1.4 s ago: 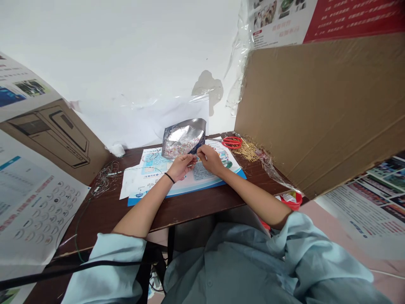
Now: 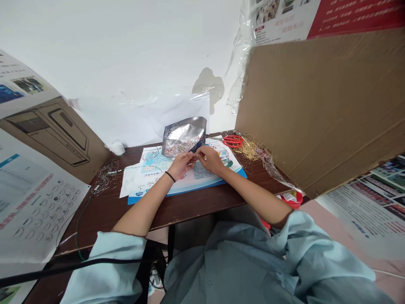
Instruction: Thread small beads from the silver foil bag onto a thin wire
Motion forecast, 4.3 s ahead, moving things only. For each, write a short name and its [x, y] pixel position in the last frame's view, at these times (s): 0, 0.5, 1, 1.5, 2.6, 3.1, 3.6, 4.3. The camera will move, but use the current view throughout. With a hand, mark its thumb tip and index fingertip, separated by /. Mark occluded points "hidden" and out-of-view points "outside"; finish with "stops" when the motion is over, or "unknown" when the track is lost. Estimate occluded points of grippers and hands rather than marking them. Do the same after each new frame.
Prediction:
thin wire: [194, 155] [194, 155] [194, 155] [189, 152] [183, 153] [184, 158] [193, 158] [193, 155]
left hand: [196, 152]/[195, 157] [196, 152]/[194, 157] [195, 152]/[194, 158] [175, 149]/[175, 150] [143, 147]/[149, 147] [154, 145]/[153, 146] [195, 156]/[194, 159] [191, 156]/[190, 160]
right hand: [198, 154]/[198, 158] [196, 155]/[196, 158] [197, 156]/[196, 158] [200, 154]/[200, 156] [200, 156]/[201, 158] [200, 165]/[199, 165] [193, 160]/[193, 157] [199, 158]/[195, 160]

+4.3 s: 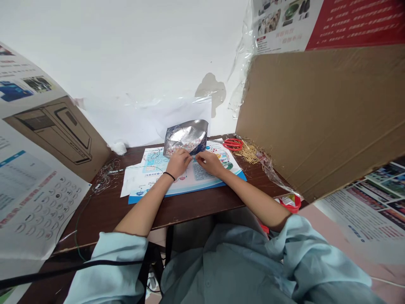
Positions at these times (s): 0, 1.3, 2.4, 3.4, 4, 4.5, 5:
left hand: [192, 158]/[191, 161] [174, 155]/[177, 157] [195, 156]/[193, 155] stops

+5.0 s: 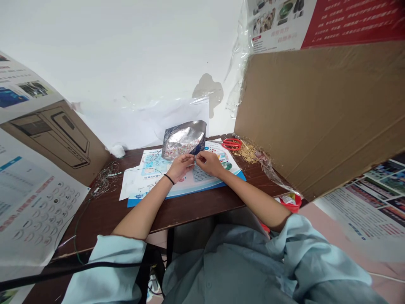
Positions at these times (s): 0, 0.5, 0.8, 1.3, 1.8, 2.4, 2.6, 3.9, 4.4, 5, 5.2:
thin wire: [194, 156] [195, 157] [195, 157] [193, 158] [192, 156] [187, 154] [186, 153] [191, 159] stops
left hand: [195, 159]/[193, 158] [196, 160]/[193, 159] [196, 158]/[195, 160] [195, 157]/[193, 162] [184, 149]/[182, 155] [162, 146]/[161, 148] [158, 146]/[157, 148] [197, 160]/[194, 165] [196, 158]/[193, 165] [178, 155]/[179, 158] [177, 159]/[178, 160]

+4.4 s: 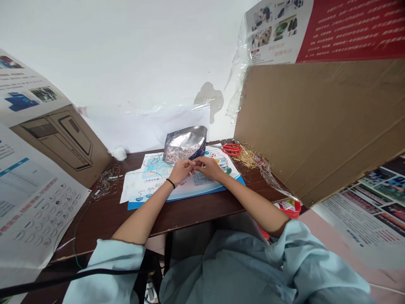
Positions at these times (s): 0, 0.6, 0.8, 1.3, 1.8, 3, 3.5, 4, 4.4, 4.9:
left hand: [197, 162]/[193, 169] [179, 159]/[179, 162] [178, 162]/[179, 164] [178, 163]/[179, 166] [197, 162]/[195, 164] stops
right hand: [195, 168]/[192, 165] [199, 163]/[197, 164] [198, 163]/[197, 165] [197, 164]/[197, 166] [199, 158]/[199, 161] stops

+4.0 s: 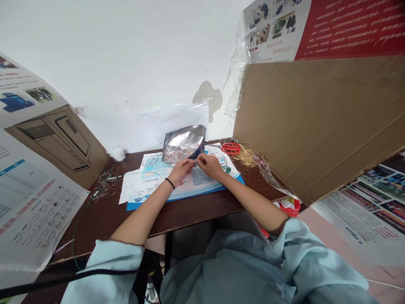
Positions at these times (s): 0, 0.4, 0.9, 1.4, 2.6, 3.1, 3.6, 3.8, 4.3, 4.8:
thin wire: [196, 160] [195, 161] [195, 160] [195, 161] [186, 157] [185, 160] [187, 162] [187, 162] [194, 159] [196, 154]
left hand: [195, 160]/[194, 165] [195, 160]/[194, 165] [195, 159]/[194, 164] [196, 160]/[195, 165] [161, 152]/[160, 151] [164, 152]/[163, 153] [185, 162]/[188, 165] [186, 161]/[188, 166] [183, 154]/[183, 156] [182, 152]/[181, 156]
right hand: [198, 161]/[198, 163] [198, 161]/[198, 164] [198, 160]/[198, 163] [197, 161]/[198, 164] [198, 160]/[200, 161] [200, 166]/[199, 166] [186, 170]/[183, 158] [188, 165]/[183, 161] [198, 155]/[196, 156] [200, 154]/[196, 154]

